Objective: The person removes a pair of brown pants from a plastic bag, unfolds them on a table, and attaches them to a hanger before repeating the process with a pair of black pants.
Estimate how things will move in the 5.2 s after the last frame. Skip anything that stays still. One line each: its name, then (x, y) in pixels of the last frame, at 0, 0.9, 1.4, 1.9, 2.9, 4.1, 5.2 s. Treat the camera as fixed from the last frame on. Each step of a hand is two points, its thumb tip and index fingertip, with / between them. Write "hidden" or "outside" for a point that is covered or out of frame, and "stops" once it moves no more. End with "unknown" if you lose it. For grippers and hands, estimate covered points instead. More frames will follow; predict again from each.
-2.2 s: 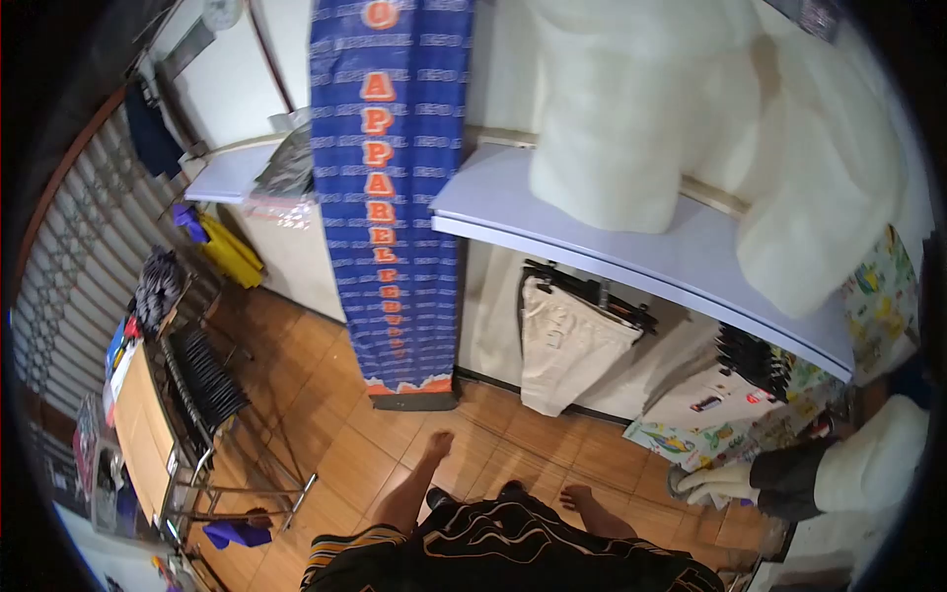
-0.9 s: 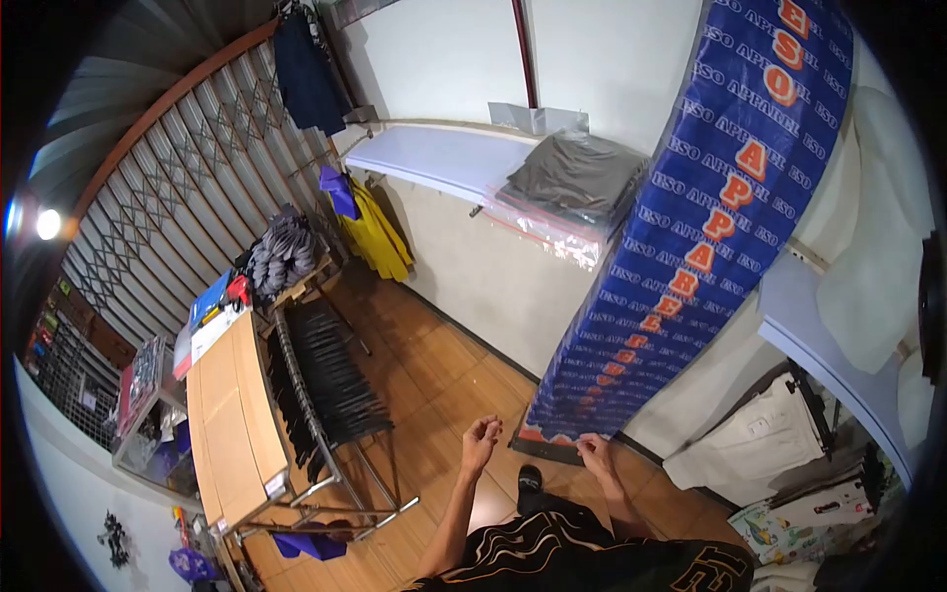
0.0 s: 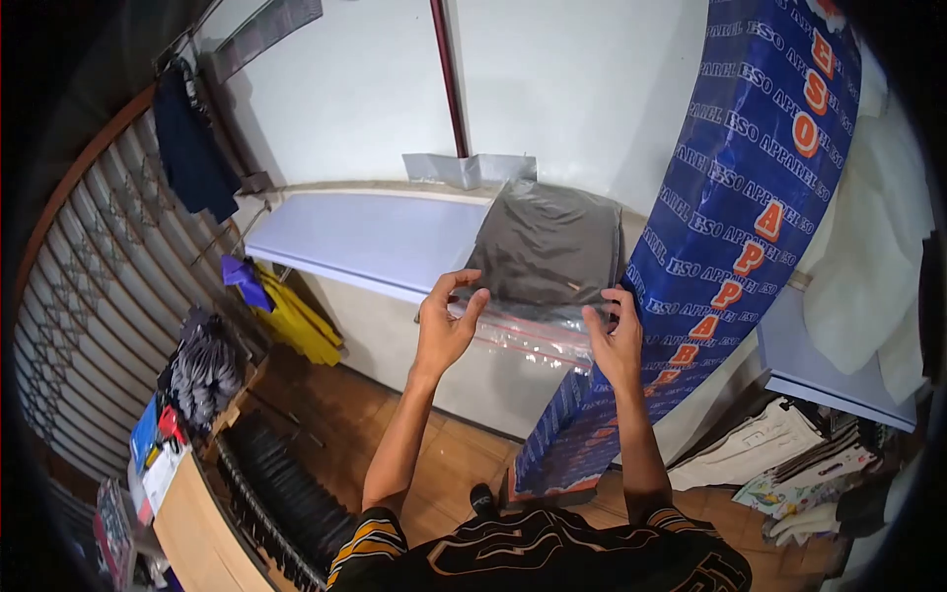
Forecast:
brown pants: (547, 246) (532, 251) (522, 287) (524, 330) outside outside (218, 589)
clear plastic zip bag: (543, 262) (527, 263) (517, 299) (518, 347) outside outside outside
left hand: (484, 293)/(475, 275) (463, 250)/(469, 220) (466, 278)/(451, 251) (458, 342)/(438, 324) outside outside outside
right hand: (587, 310)/(605, 293) (588, 297)/(596, 287) (573, 317)/(581, 312) (574, 376)/(586, 344) outside/(406, 577) outside outside/(228, 577)

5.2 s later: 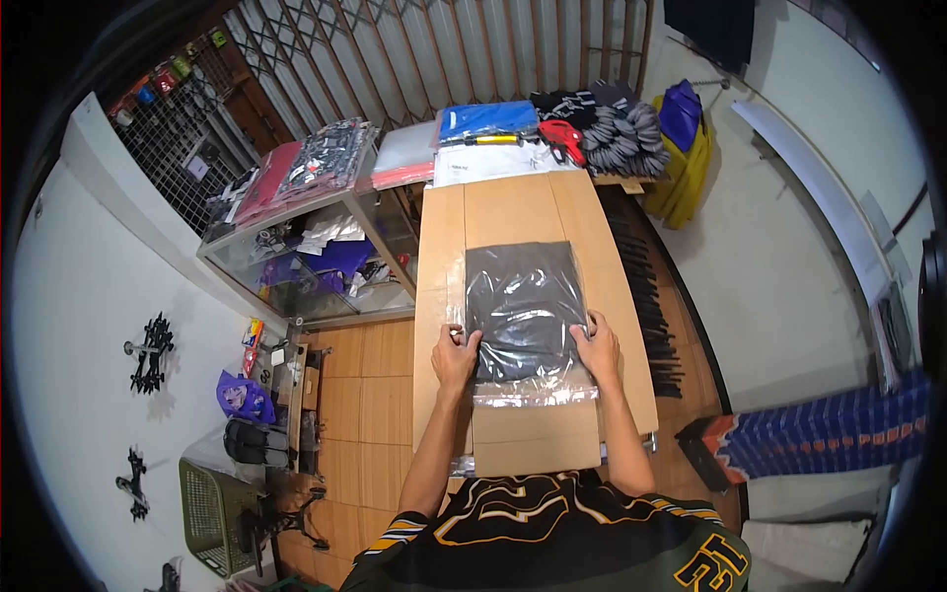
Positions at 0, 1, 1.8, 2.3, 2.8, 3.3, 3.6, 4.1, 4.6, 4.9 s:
clear plastic zip bag: (521, 324) (527, 328) (529, 325) (529, 326) (531, 326) (526, 326) (523, 327) (518, 332) (508, 337) (500, 334)
left hand: (478, 334)/(458, 331) (578, 405)/(577, 391) (576, 392)/(576, 380) (580, 391)/(579, 386) (574, 393)/(576, 382) (549, 382)/(549, 370) (530, 404)/(531, 389) (503, 396)/(502, 385) (477, 388)/(473, 375) (462, 356)/(459, 342)
right hand: (574, 330)/(593, 313) (587, 395)/(583, 397) (586, 395)/(584, 397) (588, 392)/(587, 396) (580, 396)/(589, 394) (573, 400)/(589, 391) (554, 403)/(557, 406) (541, 408)/(537, 411) (514, 407)/(511, 413) (514, 408)/(511, 413)

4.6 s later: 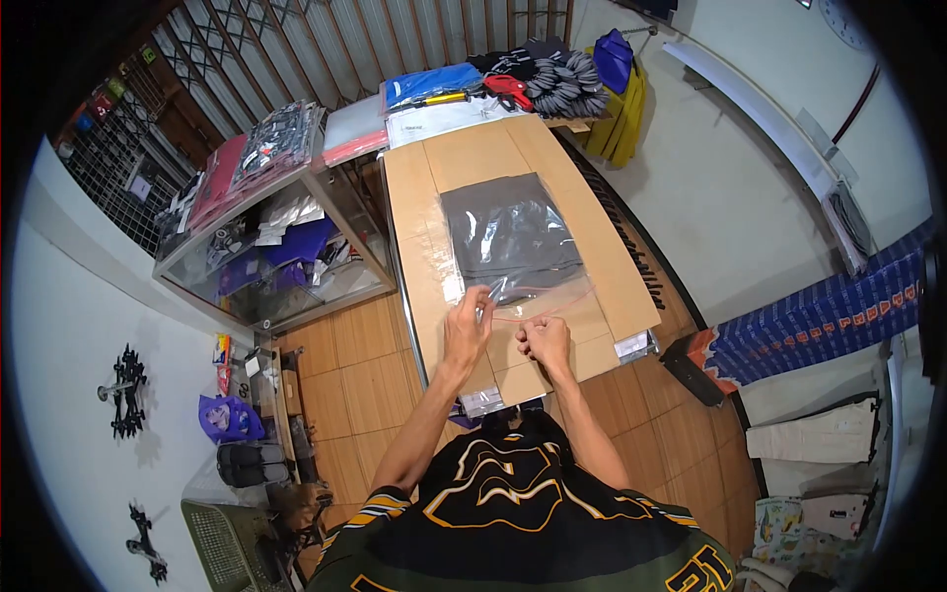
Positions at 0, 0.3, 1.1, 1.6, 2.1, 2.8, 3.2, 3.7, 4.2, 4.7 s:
brown pants: (511, 237) (511, 237) (510, 231) (510, 238) (516, 257) (532, 296) stops
clear plastic zip bag: (509, 252) (504, 247) (507, 242) (512, 251) (509, 255) (511, 255) (504, 261) (507, 226) (484, 140) (331, 135)
left hand: (491, 306)/(486, 291) (475, 269)/(471, 254) (491, 275)/(484, 257) (476, 202)/(448, 187) (477, 203)/(450, 198) (471, 202)/(440, 194) (433, 198)/(432, 209) (435, 148)/(439, 152) (410, 45)/(414, 50) (218, 160)/(233, 162)
right hand: (527, 324)/(523, 331) (527, 324)/(524, 331) (529, 309)/(526, 292) (534, 293)/(527, 284) (542, 317)/(542, 313) (554, 353)/(547, 340) (540, 352)/(534, 320) (538, 355)/(532, 318) (538, 355)/(533, 319) (522, 337)/(534, 297)

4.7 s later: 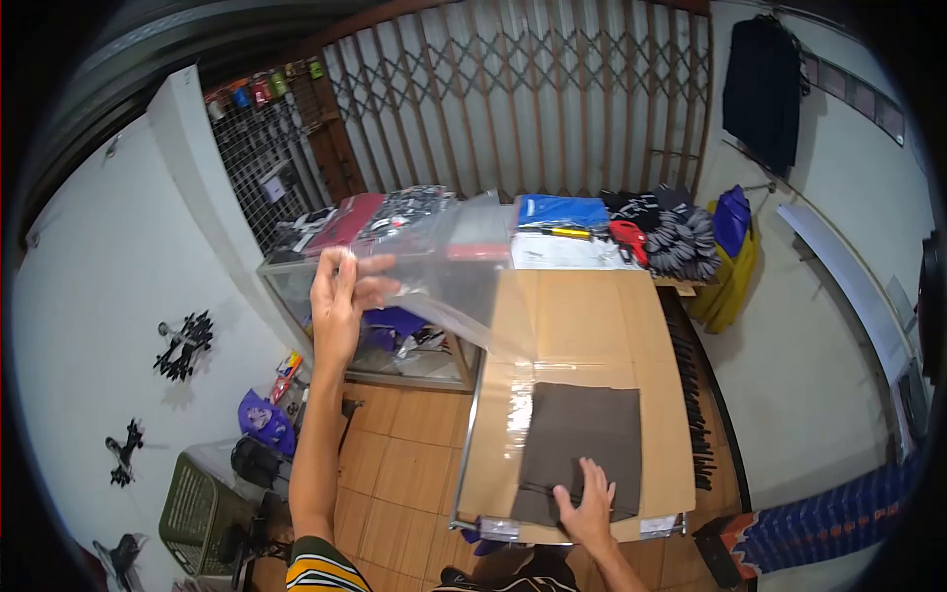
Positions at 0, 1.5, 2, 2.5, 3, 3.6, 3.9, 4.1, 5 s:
clear plastic zip bag: (448, 277) (332, 390) (377, 328) (422, 273) (489, 217) (488, 228) stops
left hand: (346, 258)/(359, 265) (258, 348)/(264, 350) (319, 281)/(322, 280) (380, 227)/(386, 224) (449, 179)/(455, 178) (469, 194)/(470, 197) (471, 197)/(470, 201) (471, 196)/(469, 199) (463, 257)/(462, 258)
right hand: (557, 493)/(583, 461) (356, 348)/(355, 352) (400, 285)/(398, 289) (452, 236)/(452, 240) (517, 170)/(518, 175) (473, 213)/(483, 202) (468, 235)/(481, 223) (467, 236)/(480, 225) (489, 228)/(504, 218)

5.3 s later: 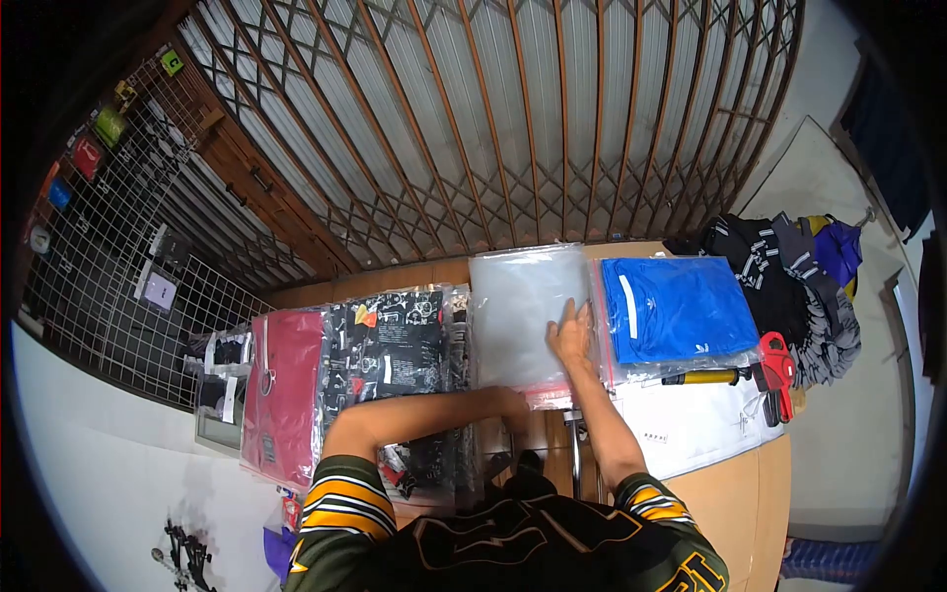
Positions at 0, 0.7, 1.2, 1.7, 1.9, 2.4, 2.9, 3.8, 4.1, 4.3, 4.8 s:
clear plastic zip bag: (536, 324) (537, 324) (536, 346) stops
left hand: (524, 443)/(514, 412) (525, 434)/(517, 400) (460, 571)/(485, 528) (412, 583)/(408, 555) outside/(418, 566) outside outside outside outside outside outside
right hand: (551, 326)/(574, 299) (548, 398)/(575, 375) (525, 507)/(541, 493) (522, 589)/(520, 589) outside outside outside outside outside outside outside

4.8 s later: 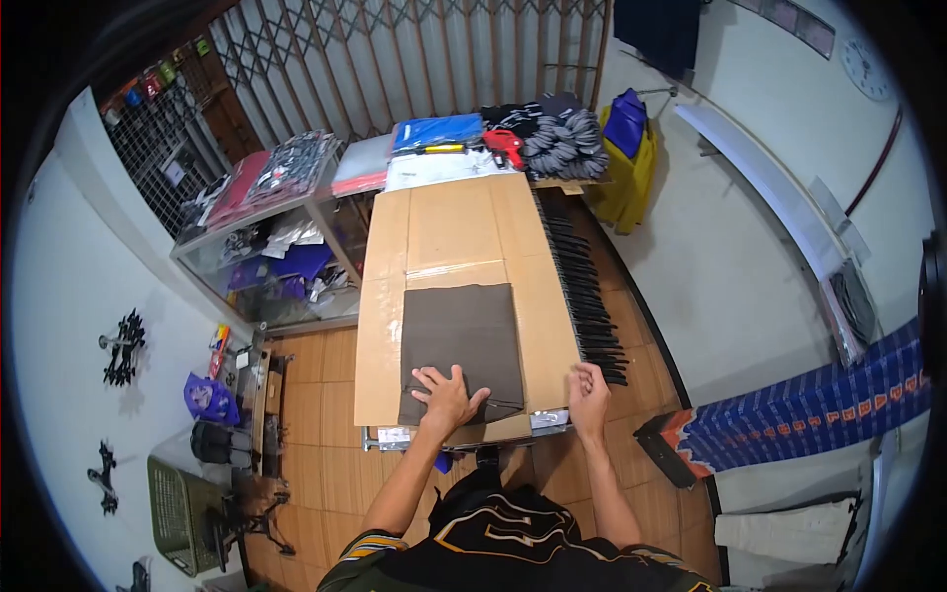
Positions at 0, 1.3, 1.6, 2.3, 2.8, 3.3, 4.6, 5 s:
brown pants: (462, 352) (445, 323) (448, 313) (448, 299) (450, 282) (451, 318) (453, 349) (471, 415)
left hand: (488, 390)/(452, 373) (444, 317)/(410, 299) (452, 301)/(427, 275) (446, 275)/(430, 253) (439, 261)/(433, 253) (433, 400)/(433, 391) (465, 348)/(460, 341) (493, 546)/(492, 540)
right hand: (573, 375)/(575, 368) (468, 336)/(494, 308) (463, 353)/(496, 317) (458, 346)/(493, 308) (464, 325)/(497, 290) (582, 345)/(586, 341) (492, 390)/(492, 375) (539, 509)/(529, 502)

